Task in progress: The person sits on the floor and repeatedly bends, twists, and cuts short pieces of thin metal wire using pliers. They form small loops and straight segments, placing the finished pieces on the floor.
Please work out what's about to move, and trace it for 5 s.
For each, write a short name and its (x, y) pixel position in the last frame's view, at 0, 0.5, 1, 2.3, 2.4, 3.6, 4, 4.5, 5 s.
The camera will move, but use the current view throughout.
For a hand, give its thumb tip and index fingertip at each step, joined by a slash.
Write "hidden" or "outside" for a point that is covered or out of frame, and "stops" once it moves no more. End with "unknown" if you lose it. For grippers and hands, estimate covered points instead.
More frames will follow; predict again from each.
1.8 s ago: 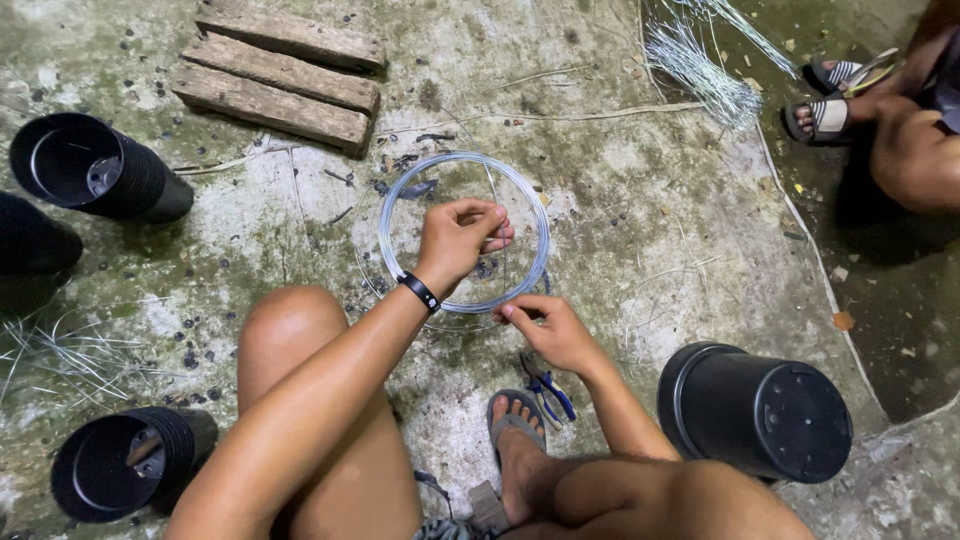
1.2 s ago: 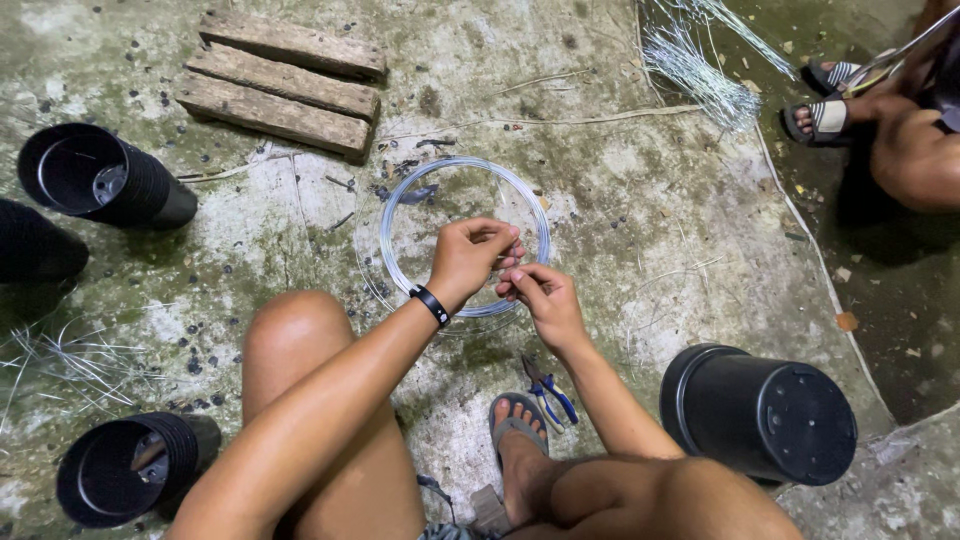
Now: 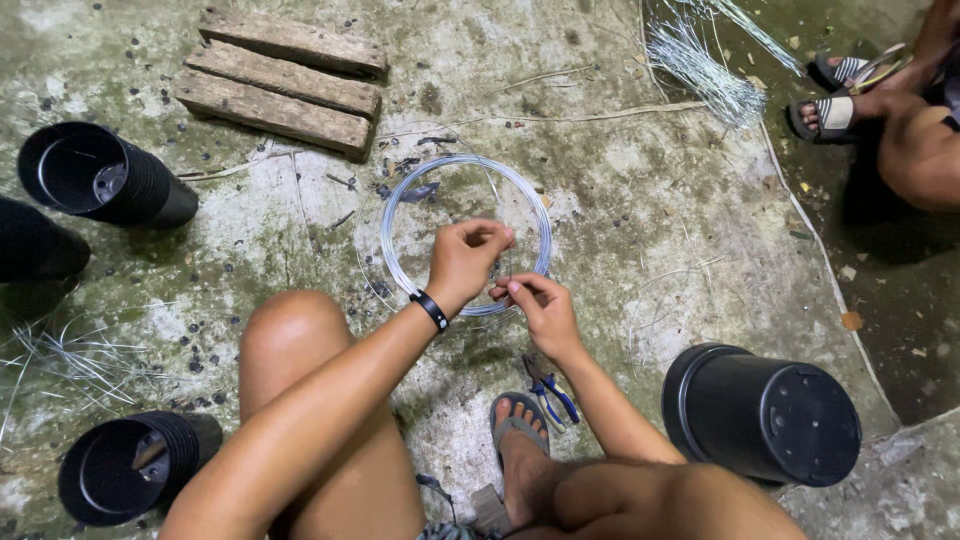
blue and cream handled pliers: (547, 391) (547, 391) (547, 391) (547, 391) (547, 391) (555, 397) (554, 383) (532, 329) (506, 330)
thin metal wire strand: (506, 243) (505, 241) (491, 239) (491, 242) (490, 242) (455, 305) (467, 311) stops
left hand: (508, 231)/(508, 232) (502, 226)/(505, 229) (472, 193)/(477, 194) (481, 204)/(485, 206) (481, 205)/(486, 208) (452, 316)/(458, 318) (461, 328)/(465, 331) (465, 336)/(470, 341) (464, 337)/(469, 340)
right hand: (513, 286)/(499, 284) (514, 281)/(505, 282) (505, 302)/(497, 304) (501, 285)/(494, 281) (499, 288)/(491, 284) (560, 428)/(571, 389) (565, 404)/(569, 380) (542, 346)/(535, 337) (518, 352)/(520, 339)

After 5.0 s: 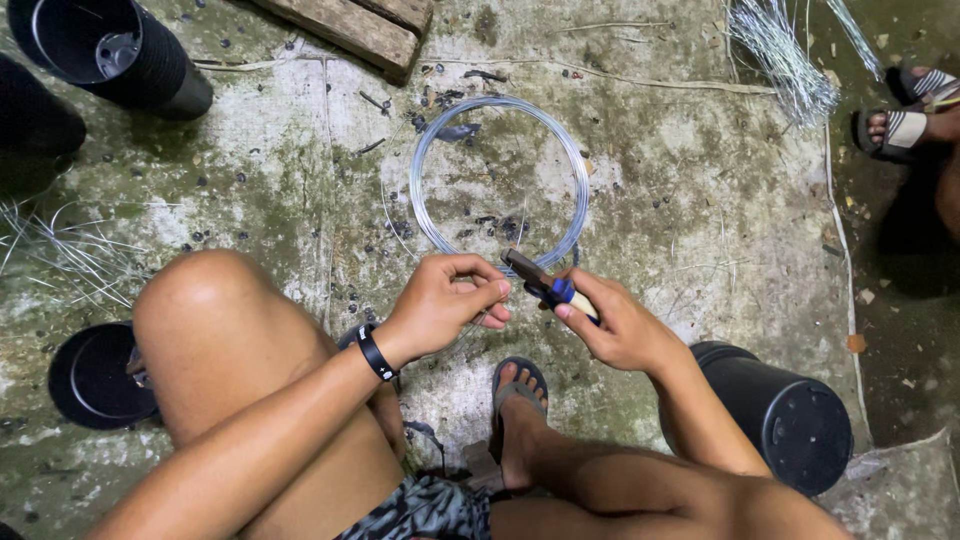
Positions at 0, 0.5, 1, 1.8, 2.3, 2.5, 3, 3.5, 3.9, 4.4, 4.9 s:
blue and cream handled pliers: (554, 288) (548, 288) (545, 286) (545, 286) (545, 285) (545, 284) (545, 284) (548, 277) (548, 277) (542, 281) (530, 287)
thin metal wire strand: (510, 264) (510, 268) (511, 268) (510, 266) (511, 265) (511, 264) (511, 262) (514, 251) (513, 242) (513, 239) (511, 234)
left hand: (503, 285)/(506, 289) (504, 286)/(506, 292) (505, 285)/(507, 291) (504, 286)/(506, 291) (504, 285)/(506, 290) (503, 284)/(505, 290) (503, 284)/(506, 288) (493, 273)/(495, 276) (478, 259)/(476, 266) (524, 288)/(503, 228) (506, 256)/(506, 268)
right hand: (557, 312)/(560, 298) (552, 312)/(561, 298) (550, 312)/(560, 297) (550, 309)/(558, 292) (549, 309)/(555, 292) (550, 309)/(553, 291) (547, 304)/(550, 286) (550, 300)/(552, 280) (551, 298)/(557, 284) (544, 302)/(550, 287) (534, 309)/(543, 289)

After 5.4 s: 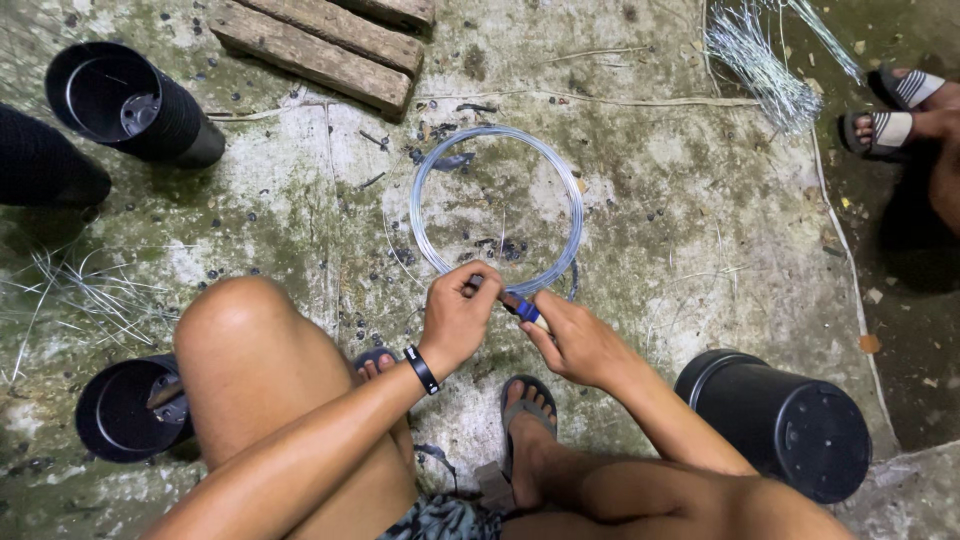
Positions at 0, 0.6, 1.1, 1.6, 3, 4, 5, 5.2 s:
blue and cream handled pliers: (521, 306) (526, 312) (565, 330) (568, 354) (576, 379) stops
thin metal wire strand: (499, 255) (479, 253) (473, 233) (472, 230) (524, 249) (528, 235) (418, 148) (400, 206)
left hand: (494, 280)/(502, 288) (482, 263)/(489, 274) (475, 245)/(479, 261) (477, 242)/(478, 256) (531, 274)/(536, 283) (499, 245)/(500, 240) (386, 206)/(400, 218) (390, 229)/(402, 237)
right hand: (527, 327)/(535, 311) (534, 335)/(539, 314) (566, 343)/(576, 337) (562, 369)/(580, 355) (654, 267)/(642, 259) (592, 242)/(594, 217) (582, 301)/(581, 297) (637, 269)/(634, 269)

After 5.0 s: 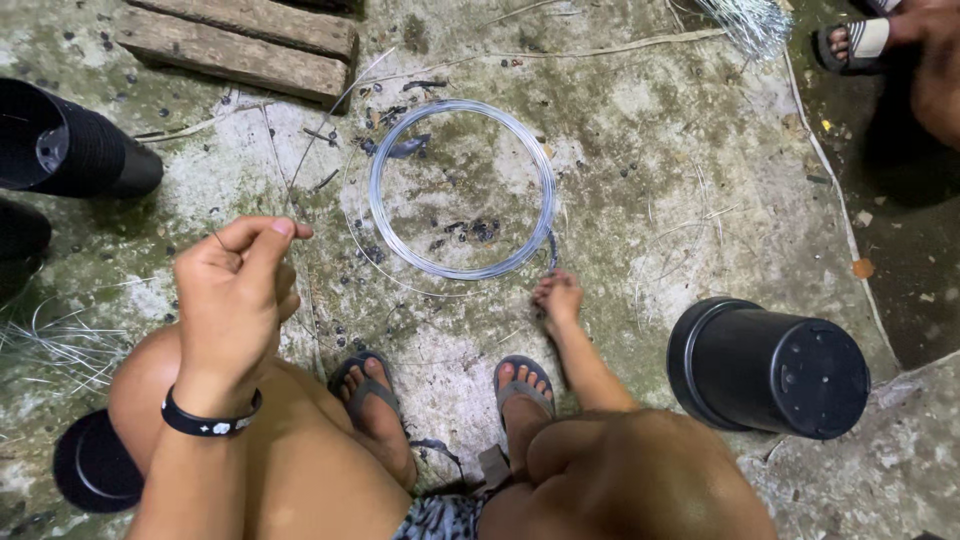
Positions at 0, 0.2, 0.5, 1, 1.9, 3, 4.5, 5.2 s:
thin metal wire strand: (307, 158) (308, 223) (324, 213) (378, 198) (415, 216) (424, 206) (483, 303) (479, 294)
left hand: (285, 229)/(305, 239) (301, 250)/(319, 256) (328, 259)/(346, 266) (381, 247)/(398, 259) (404, 216)/(415, 200) (417, 216)/(425, 217) (471, 313)/(469, 312) (466, 301)/(463, 301)
right hand: (556, 270)/(553, 265) (606, 228)/(603, 228) (598, 194)/(609, 190) (427, 318)/(404, 293) (450, 330)/(445, 322) (414, 403)/(414, 395) (498, 301)/(494, 295) (512, 302)/(492, 286)

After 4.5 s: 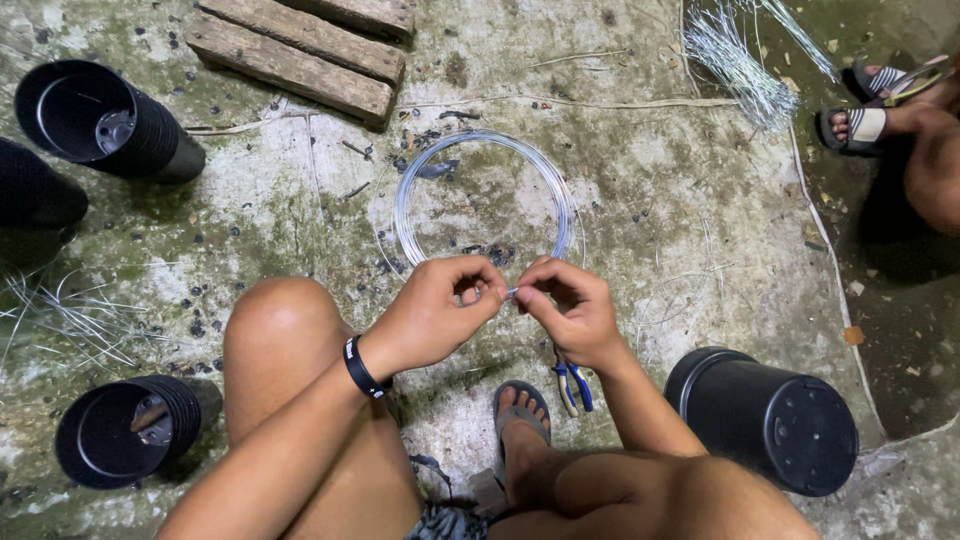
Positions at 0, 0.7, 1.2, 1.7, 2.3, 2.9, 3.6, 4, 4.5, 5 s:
thin metal wire strand: (511, 291) (510, 283) (508, 279) (508, 281) (512, 291) (531, 285) (580, 277) (580, 263) (576, 259) (552, 244)
left hand: (503, 295)/(499, 297) (499, 284)/(495, 287) (496, 283)/(495, 283) (497, 285)/(496, 286) (502, 296)/(503, 300) (512, 299)/(508, 307) (518, 328)/(525, 330) (517, 319)/(522, 317) (513, 296)/(522, 307) (522, 253)/(534, 241)
right hand: (524, 293)/(521, 287) (536, 294)/(521, 278) (534, 295)/(519, 277) (533, 292)/(519, 277) (521, 287)/(523, 303) (551, 275)/(559, 293) (649, 232)/(658, 252) (641, 218)/(650, 238) (638, 218)/(646, 241) (596, 216)/(587, 237)

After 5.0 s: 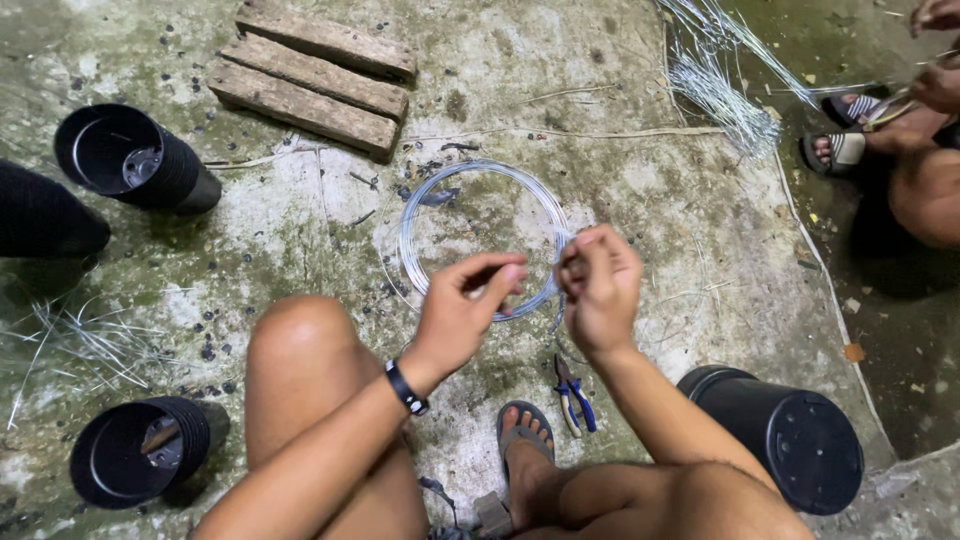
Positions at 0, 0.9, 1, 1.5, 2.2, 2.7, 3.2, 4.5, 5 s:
thin metal wire strand: (543, 266) (490, 271) (487, 269) (487, 273) (487, 291) (485, 291) (469, 306) (464, 326) (468, 327)
left hand: (514, 273)/(525, 263) (467, 261)/(476, 261) (462, 262)/(470, 262) (460, 262)/(470, 264) (482, 285)/(490, 287) (482, 288)/(490, 292) (450, 295)/(460, 294) (448, 315)/(459, 315) (451, 316)/(459, 318)
right hand: (583, 238)/(575, 258) (529, 296)/(523, 308) (529, 299)/(523, 312) (536, 307)/(529, 319) (522, 306)/(509, 310) (509, 307)/(505, 312) (513, 342)/(510, 347) (497, 353)/(496, 359) (510, 361)/(505, 365)

